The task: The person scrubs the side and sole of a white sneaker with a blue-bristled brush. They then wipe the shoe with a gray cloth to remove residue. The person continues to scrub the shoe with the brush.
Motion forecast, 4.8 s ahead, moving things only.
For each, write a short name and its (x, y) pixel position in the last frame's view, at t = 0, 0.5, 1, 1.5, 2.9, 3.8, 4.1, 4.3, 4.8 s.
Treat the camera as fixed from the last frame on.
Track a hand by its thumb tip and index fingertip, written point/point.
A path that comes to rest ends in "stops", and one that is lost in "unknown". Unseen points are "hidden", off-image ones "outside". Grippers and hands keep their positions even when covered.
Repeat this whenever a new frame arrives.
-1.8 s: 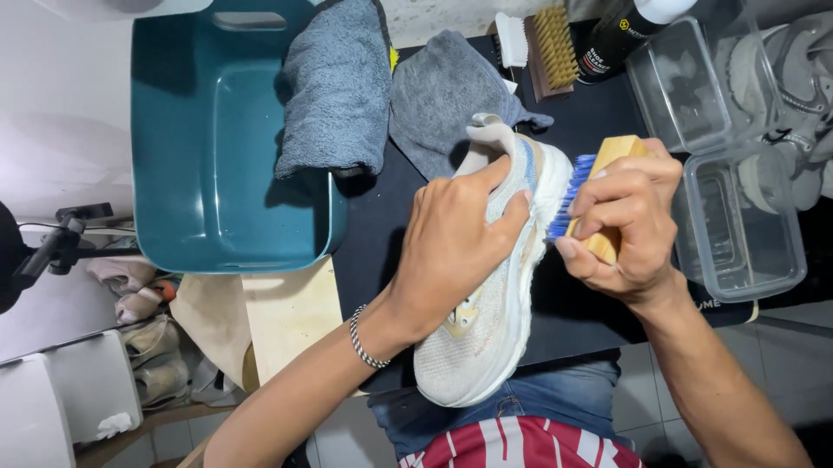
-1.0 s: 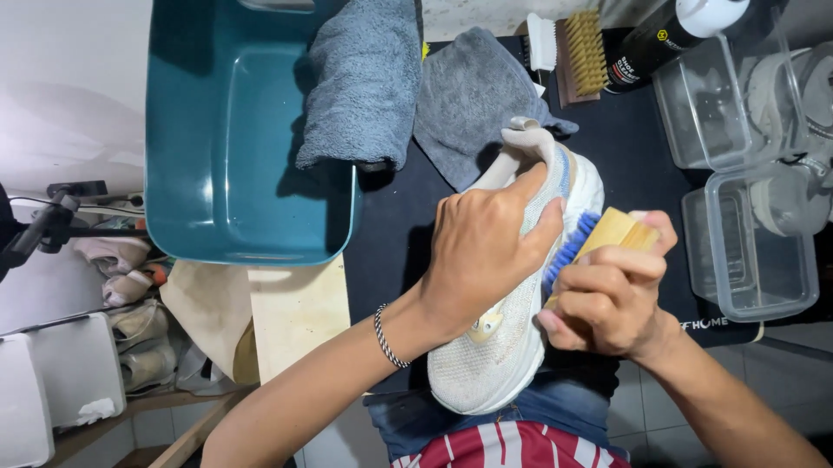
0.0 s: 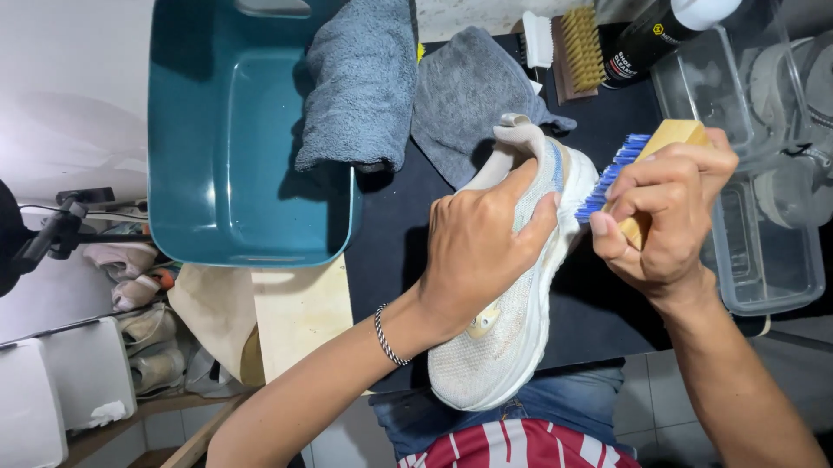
white sneaker: (515, 281) (520, 282) (519, 275) (518, 275) (518, 281) (528, 289) (531, 290) (529, 287) (535, 292)
blue-bristled wooden brush: (644, 178) (617, 227) (686, 202) (684, 233) (589, 344) (600, 355) (622, 284) (590, 280) (591, 338)
left hand: (550, 199)/(534, 174) (553, 204)/(541, 174) (547, 194)/(530, 161) (543, 192)/(521, 159) (554, 200)/(540, 160) (564, 211)/(555, 171) (567, 213)/(554, 171) (559, 206)/(546, 164) (568, 212)/(560, 174)
right hand: (602, 206)/(624, 210) (575, 261)/(586, 266) (780, 180)/(731, 182) (738, 267)/(702, 181) (587, 422)/(572, 293) (604, 430)/(584, 296) (589, 352)/(655, 247) (582, 348)/(602, 264) (586, 410)/(594, 296)

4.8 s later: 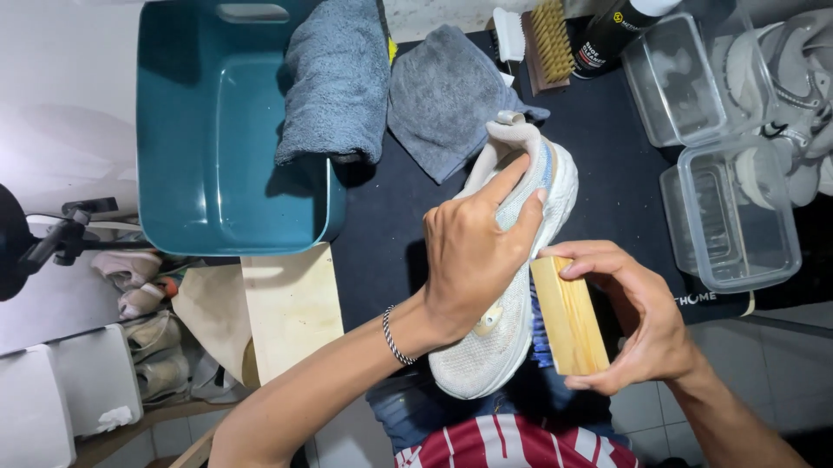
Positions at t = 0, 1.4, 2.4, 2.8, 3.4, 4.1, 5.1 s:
white sneaker: (509, 273) (478, 245) (495, 262) (477, 250) (475, 244) stops
blue-bristled wooden brush: (566, 316) (551, 229) (576, 169) (554, 234) (585, 151) (520, 240) (532, 217)
left hand: (536, 193)/(528, 159) (478, 160)/(464, 132) (508, 181)/(491, 143) (477, 166)/(466, 136) (475, 160)/(461, 129) stops
right hand: (564, 387)/(568, 275) (507, 286)/(537, 227) (522, 226)/(545, 181) (516, 286)/(542, 244) (540, 191)/(570, 155) (482, 298)/(497, 247) (492, 265)/(515, 214)

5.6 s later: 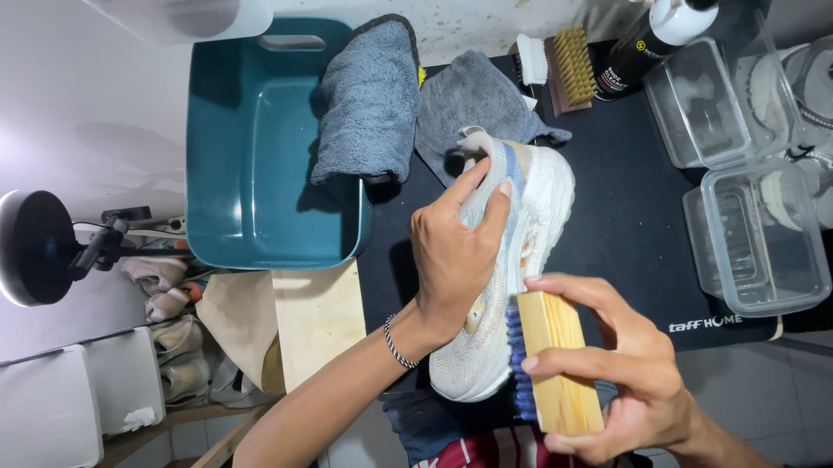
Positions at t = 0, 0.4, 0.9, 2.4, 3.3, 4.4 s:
white sneaker: (502, 266) (501, 268) (498, 263) (507, 272) (509, 268) (524, 243)
blue-bristled wooden brush: (553, 361) (553, 340) (541, 358) (582, 377) (605, 206) (722, 230)
left hand: (501, 187)/(489, 160) (499, 185)/(487, 157) (495, 184)/(484, 157) (502, 191)/(493, 162) (509, 191)/(498, 160) (506, 160)/(481, 135)
right hand: (540, 433)/(530, 365) (538, 410)/(533, 345) (523, 431)/(512, 366) (597, 449)/(566, 376) (552, 263)/(590, 208) (824, 252)/(731, 166)

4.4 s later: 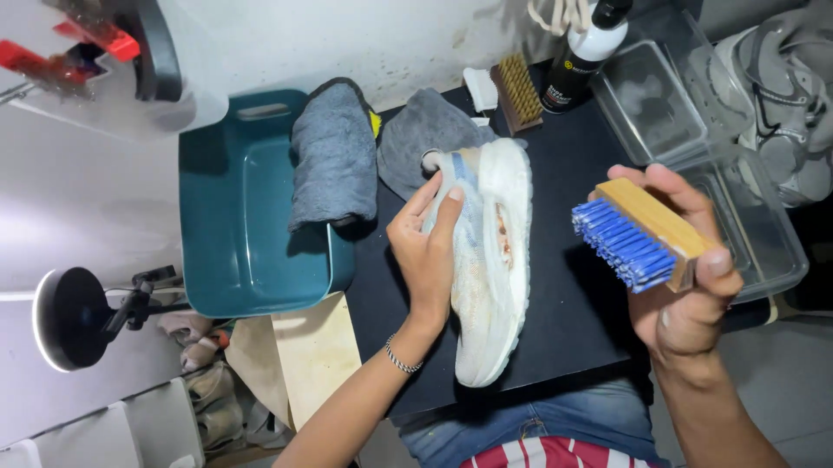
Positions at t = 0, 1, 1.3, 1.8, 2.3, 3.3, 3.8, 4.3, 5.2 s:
white sneaker: (487, 263) (483, 262) (480, 268) (484, 278) (479, 279) (476, 279) (480, 281) (481, 278) (471, 273)
blue-bristled wooden brush: (640, 237) (592, 203) (591, 195) (584, 186) (583, 185) (590, 183) stops
small gray cloth: (424, 137) (424, 137) (424, 137) (424, 137) (424, 137) (424, 137) (430, 140) (515, 127) (471, 153)
left hand: (456, 192)/(440, 171) (458, 208)/(454, 227) (446, 210)/(447, 229) (450, 232)/(448, 249) (443, 231)/(443, 248) (429, 226)/(424, 255) (434, 235)/(431, 261) (439, 241)/(441, 261) (440, 209)/(431, 236)
right hand: (716, 250)/(652, 176) (584, 202)/(589, 181) (595, 187)/(591, 199) (602, 186)/(610, 164) (615, 193)/(609, 166) (566, 183)/(565, 144) (448, 163)/(464, 117) (556, 126)/(551, 112) (486, 157)/(474, 165)

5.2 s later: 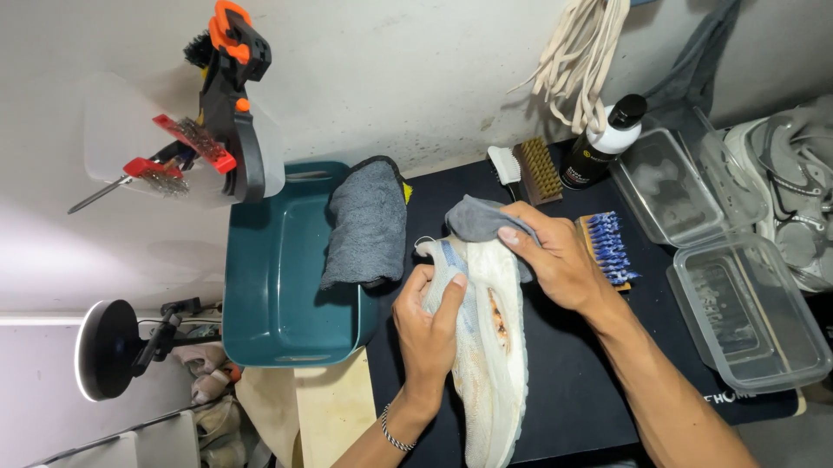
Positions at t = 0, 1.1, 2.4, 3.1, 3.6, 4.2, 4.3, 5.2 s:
white sneaker: (485, 341) (484, 348) (490, 360) (478, 351) (471, 352) (477, 345) (477, 347) (467, 335)
small gray cloth: (487, 224) (489, 220) (563, 241) (511, 294) (559, 342) (538, 278) (523, 287) (600, 279)
left hand: (457, 276)/(448, 302) (451, 273)/(453, 293) (465, 311)/(462, 325) (439, 276)/(445, 296) (435, 279)/(433, 306) (455, 278)/(453, 293) (453, 279)/(453, 291) (436, 275)/(436, 292)
right hand: (502, 229)/(490, 233) (502, 229)/(486, 211) (590, 256)/(598, 212) (541, 345)/(529, 310) (599, 347)/(584, 305) (549, 314)/(567, 273) (523, 325)/(535, 282) (625, 291)/(679, 220)

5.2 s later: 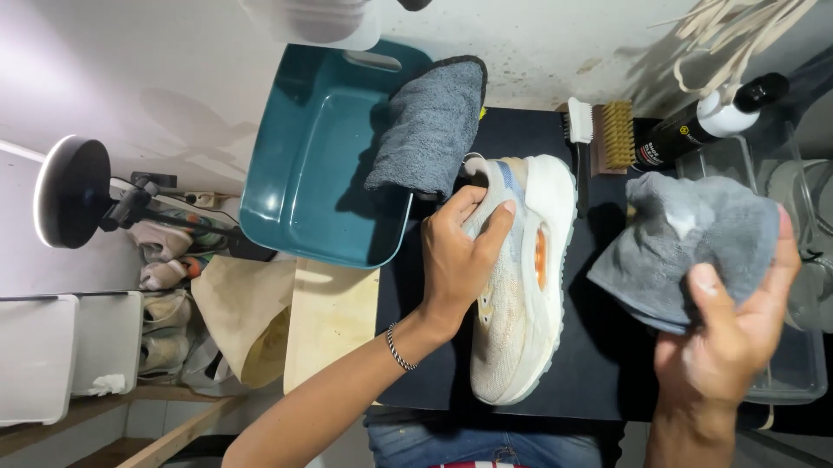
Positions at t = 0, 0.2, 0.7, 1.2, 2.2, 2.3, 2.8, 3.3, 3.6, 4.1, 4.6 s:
white sneaker: (519, 276) (526, 277) (524, 277) (520, 274) (534, 280) (530, 281) (525, 274) (537, 280) (534, 283) stops
small gray cloth: (690, 250) (593, 228) (567, 220) (582, 284) (569, 212) (571, 224) (639, 260) (572, 213) (576, 239) (599, 293) (608, 273)
left hand: (506, 205)/(494, 224) (526, 218)/(498, 216) (509, 214)/(498, 205) (499, 214)/(495, 207) (520, 214)/(511, 196) (507, 210)/(505, 201) (499, 211)/(498, 211) (524, 220)/(509, 199) (505, 217)/(500, 198) (510, 225)/(504, 203) (511, 224)/(512, 207)
right hand: (700, 270)/(780, 213) (582, 266)/(649, 193) (566, 272)/(594, 194) (600, 342)/(612, 261) (575, 249)/(599, 182) (572, 265)/(584, 195) (683, 263)/(709, 211) (580, 251)/(612, 177) (584, 269)/(597, 199) (621, 340)/(624, 273) (600, 299)/(643, 246)

